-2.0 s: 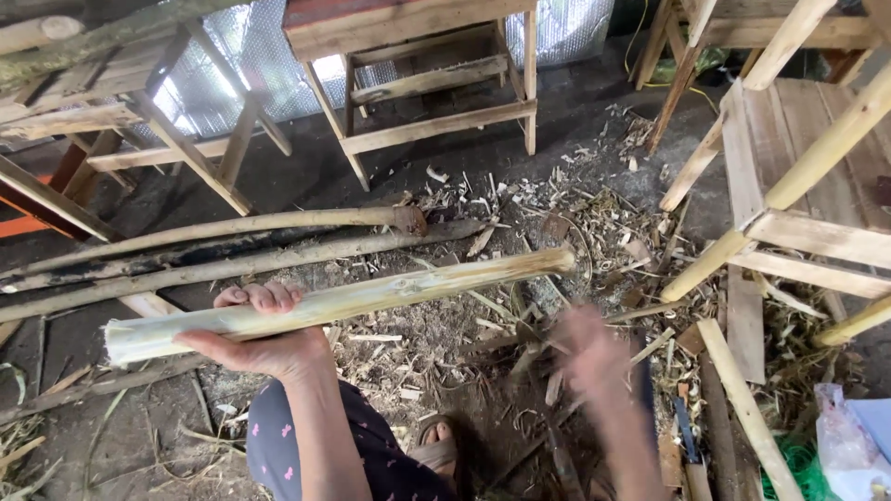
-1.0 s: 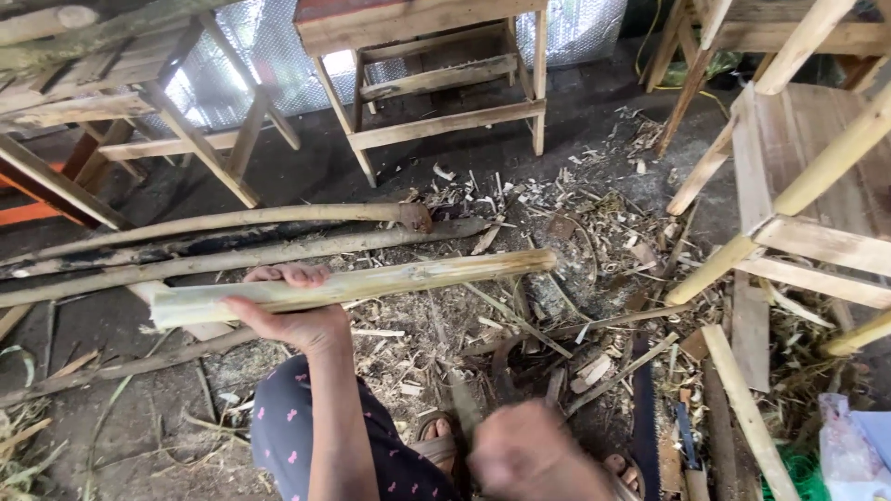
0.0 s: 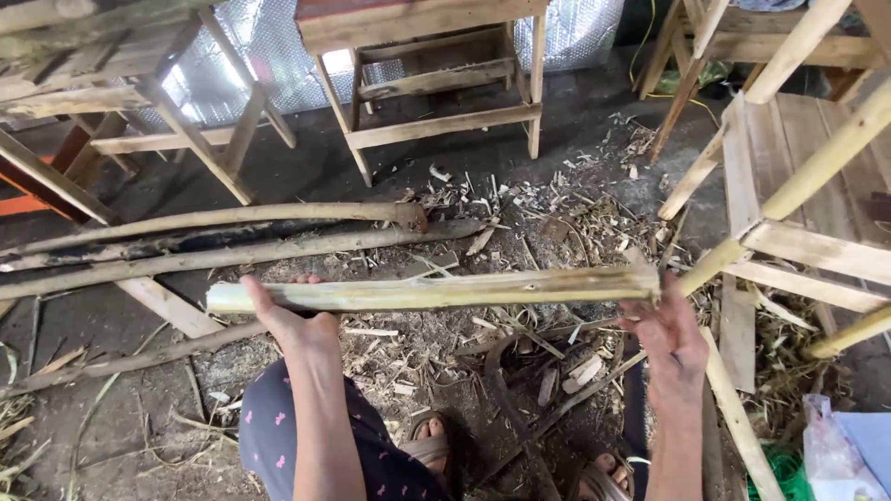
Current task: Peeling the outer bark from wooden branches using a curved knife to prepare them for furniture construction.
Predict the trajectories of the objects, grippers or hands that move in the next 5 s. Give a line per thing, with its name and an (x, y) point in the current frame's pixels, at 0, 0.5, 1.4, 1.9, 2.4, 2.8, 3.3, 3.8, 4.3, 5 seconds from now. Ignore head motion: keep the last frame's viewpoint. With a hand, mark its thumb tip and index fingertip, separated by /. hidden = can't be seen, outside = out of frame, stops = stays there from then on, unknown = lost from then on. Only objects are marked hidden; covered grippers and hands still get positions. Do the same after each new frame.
partly peeled wooden branch: (432, 291) (370, 305) (340, 307) (350, 262) (409, 223) (469, 200) (476, 267) (485, 256) (521, 280) (409, 256)
dark curved knife: (517, 420) (517, 420) (517, 420) (517, 420) (517, 420) (517, 420) (517, 420) (517, 420) (517, 420) (517, 372)
left hand: (244, 278)/(272, 278) (210, 290)/(260, 274) (202, 270)/(237, 267) (401, 263)/(395, 253) (467, 278)/(417, 241) (484, 317)/(449, 258) (470, 284)/(487, 294) (485, 297)/(479, 269) (509, 352)/(493, 292) (360, 255)/(392, 247)
right hand: (643, 326)/(668, 277) (596, 324)/(600, 326) (572, 330)/(572, 350) (517, 353)/(512, 351) (501, 357)/(505, 369) (569, 383)/(568, 372) (534, 356)/(525, 346) (481, 389)/(493, 397) (649, 328)/(636, 316) (514, 402)/(515, 388)

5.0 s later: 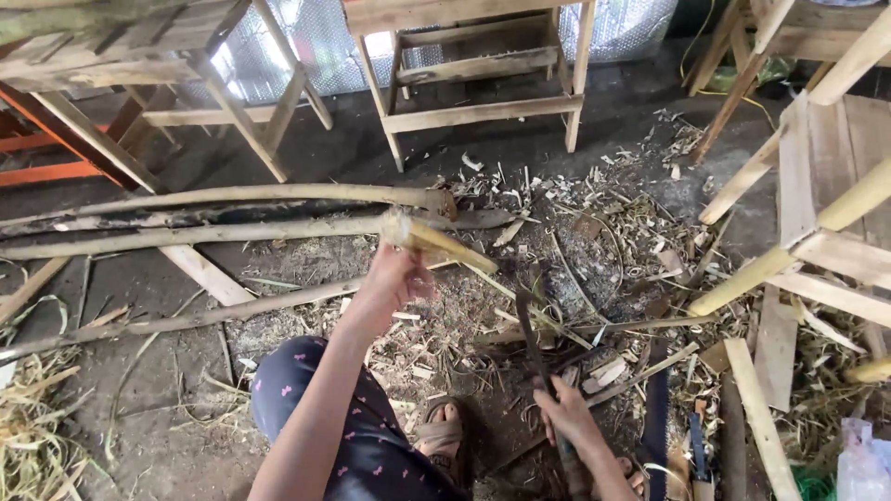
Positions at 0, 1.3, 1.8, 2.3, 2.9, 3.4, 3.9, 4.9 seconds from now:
partly peeled wooden branch: (439, 244) (424, 260) (426, 277) (407, 270) (450, 270) (443, 263) (458, 261) (484, 267)
dark curved knife: (540, 369) (476, 321) (458, 330) (551, 337) (544, 366) (544, 366) (544, 366) (560, 274)
left hand: (390, 239)/(421, 234) (401, 215)/(374, 212) (401, 225)/(376, 222) (388, 233)/(379, 225) (454, 250)/(444, 232) (450, 228)/(440, 222) (485, 254)/(483, 230) (510, 294)/(501, 250)
right hand: (533, 399)/(535, 385) (467, 365)/(479, 382) (469, 374)/(480, 367) (553, 386)/(566, 383) (468, 313)/(479, 325) (565, 448)/(565, 459) (570, 367)/(568, 377) (576, 309)/(535, 274)

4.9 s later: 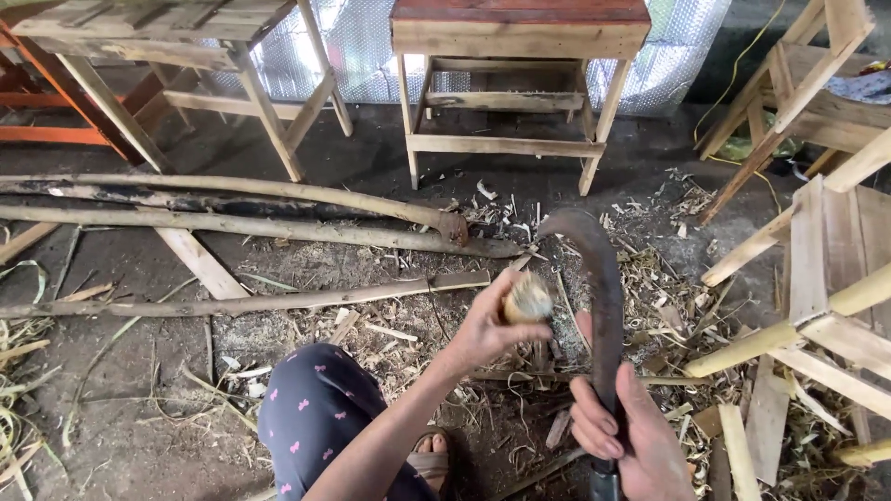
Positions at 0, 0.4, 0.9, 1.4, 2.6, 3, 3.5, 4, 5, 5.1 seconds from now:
partly peeled wooden branch: (522, 306) (511, 303) (498, 287) (493, 295) (523, 305) (532, 343) (496, 331) (514, 336) (521, 355) (521, 322)
dark curved knife: (607, 327) (645, 353) (647, 368) (636, 377) (639, 367) (608, 360) (562, 349) (553, 347) (568, 359) (558, 331)
left hand: (547, 337)/(541, 291) (517, 295)/(531, 261) (489, 258)/(510, 229) (448, 284)/(497, 291) (550, 322)/(540, 273) (533, 364)/(554, 328) (506, 344)/(510, 308) (534, 353)/(533, 321) (533, 356)/(538, 324) (527, 356)/(538, 319)
right hand: (627, 368)/(578, 322) (662, 402)/(607, 356) (658, 403)/(615, 366) (647, 401)/(604, 371) (640, 405)/(600, 383) (594, 409)/(593, 445) (542, 402)/(538, 374) (534, 400)/(528, 355) (534, 404)/(542, 400) (538, 391)/(543, 386)

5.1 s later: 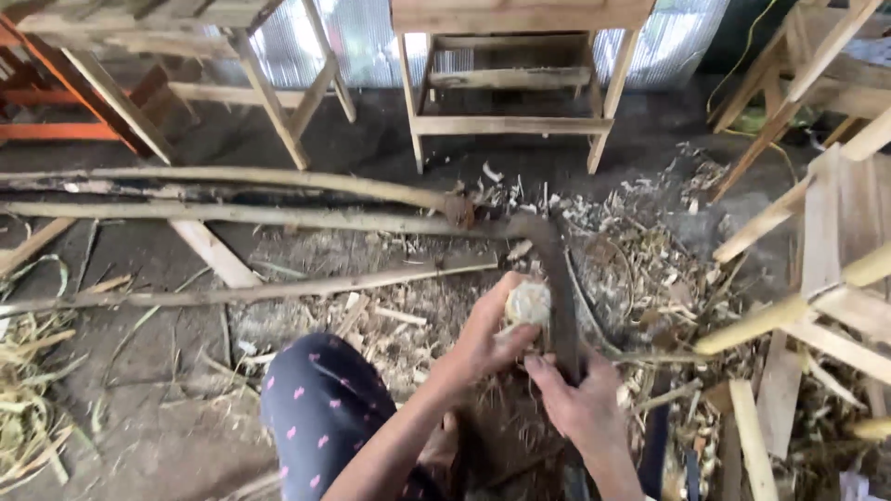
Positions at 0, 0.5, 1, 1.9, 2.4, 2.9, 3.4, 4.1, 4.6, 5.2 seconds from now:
partly peeled wooden branch: (526, 309) (533, 317) (545, 322) (552, 315) (486, 318) (499, 282) (507, 289) (562, 324) (570, 326) (567, 333)
dark curved knife: (562, 320) (568, 325) (577, 331) (580, 323) (633, 389) (742, 425) (704, 400) (611, 340) (609, 342) (600, 344)
long thin bark strip: hidden hidden hidden hidden (575, 353) (618, 377) (705, 420) (740, 463) stops
left hand: (533, 342)/(543, 305) (542, 343)/(550, 308) (562, 356)/(565, 317) (561, 325)/(563, 286) (483, 304)/(476, 270) (506, 225)/(495, 209) (536, 263)/(526, 238) (580, 337)/(580, 302) (587, 341)/(591, 305) (575, 360)/(581, 306)
right hand: (543, 379)/(548, 374) (530, 391)/(548, 355) (547, 396)/(562, 374) (563, 362)/(590, 313) (622, 379)/(614, 379) (718, 421)/(741, 434) outside (592, 382)/(586, 341) (590, 390)/(581, 353) (582, 411)/(597, 352)

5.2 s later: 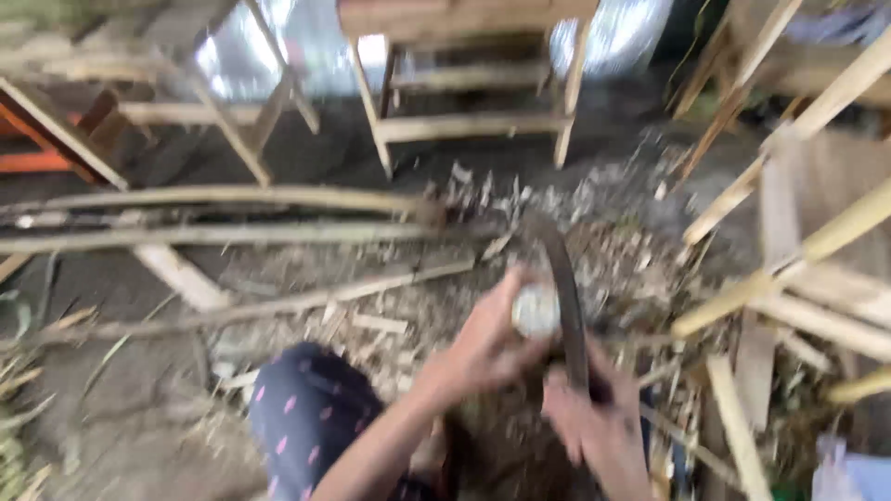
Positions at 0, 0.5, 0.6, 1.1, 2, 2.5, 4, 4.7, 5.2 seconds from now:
partly peeled wooden branch: (533, 313) (515, 280) (513, 273) (513, 288) (416, 261) (436, 266) (453, 305) (454, 298) (415, 306)
dark curved knife: (571, 320) (549, 295) (552, 288) (550, 302) (703, 360) hidden (461, 370) (497, 355) (528, 362)
left hand: (543, 339)/(545, 284) (523, 304)/(519, 269) (524, 312)/(518, 257) (519, 297)/(513, 259) (377, 251)/(369, 207) (418, 248)/(414, 220) (410, 297)/(407, 283) (460, 284)/(453, 268) (358, 266)/(327, 264)
right hand: (557, 389)/(570, 328) (535, 349)/(541, 283) (547, 344)/(548, 296) (536, 350)/(525, 318) (686, 360)/(687, 357) unknown

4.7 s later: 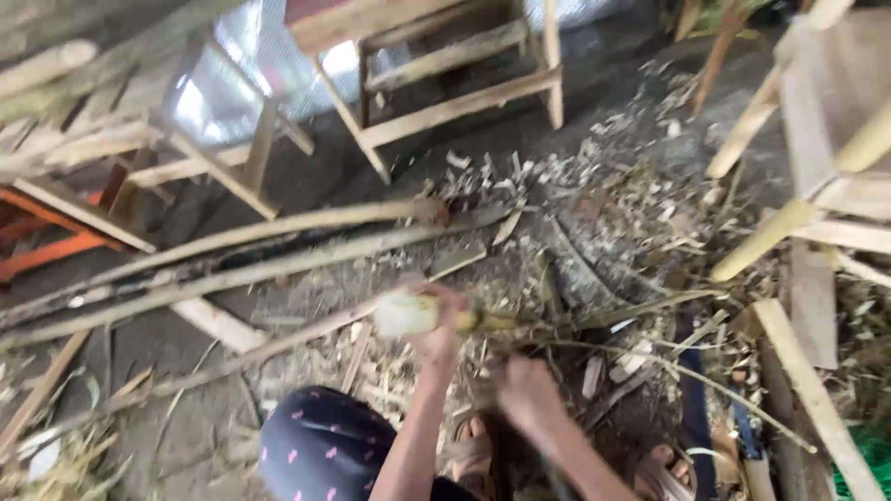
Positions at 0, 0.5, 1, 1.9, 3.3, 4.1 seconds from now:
partly peeled wooden branch: (445, 317) (372, 360) (288, 373) (390, 354) (380, 387) (471, 316)
dark curved knife: (501, 369) (530, 375) (627, 357) (499, 352) (473, 346) (579, 448)
left hand: (449, 302)/(439, 286) (297, 334)/(268, 337) (69, 396)/(86, 375) (344, 363)/(318, 338) (331, 395)/(302, 371) (259, 306)/(286, 304)
right hand: (496, 374)/(494, 380) (534, 399)/(517, 400) (619, 367)/(630, 399) (519, 395)/(515, 407) (517, 404)/(509, 393) (589, 362)/(604, 308)

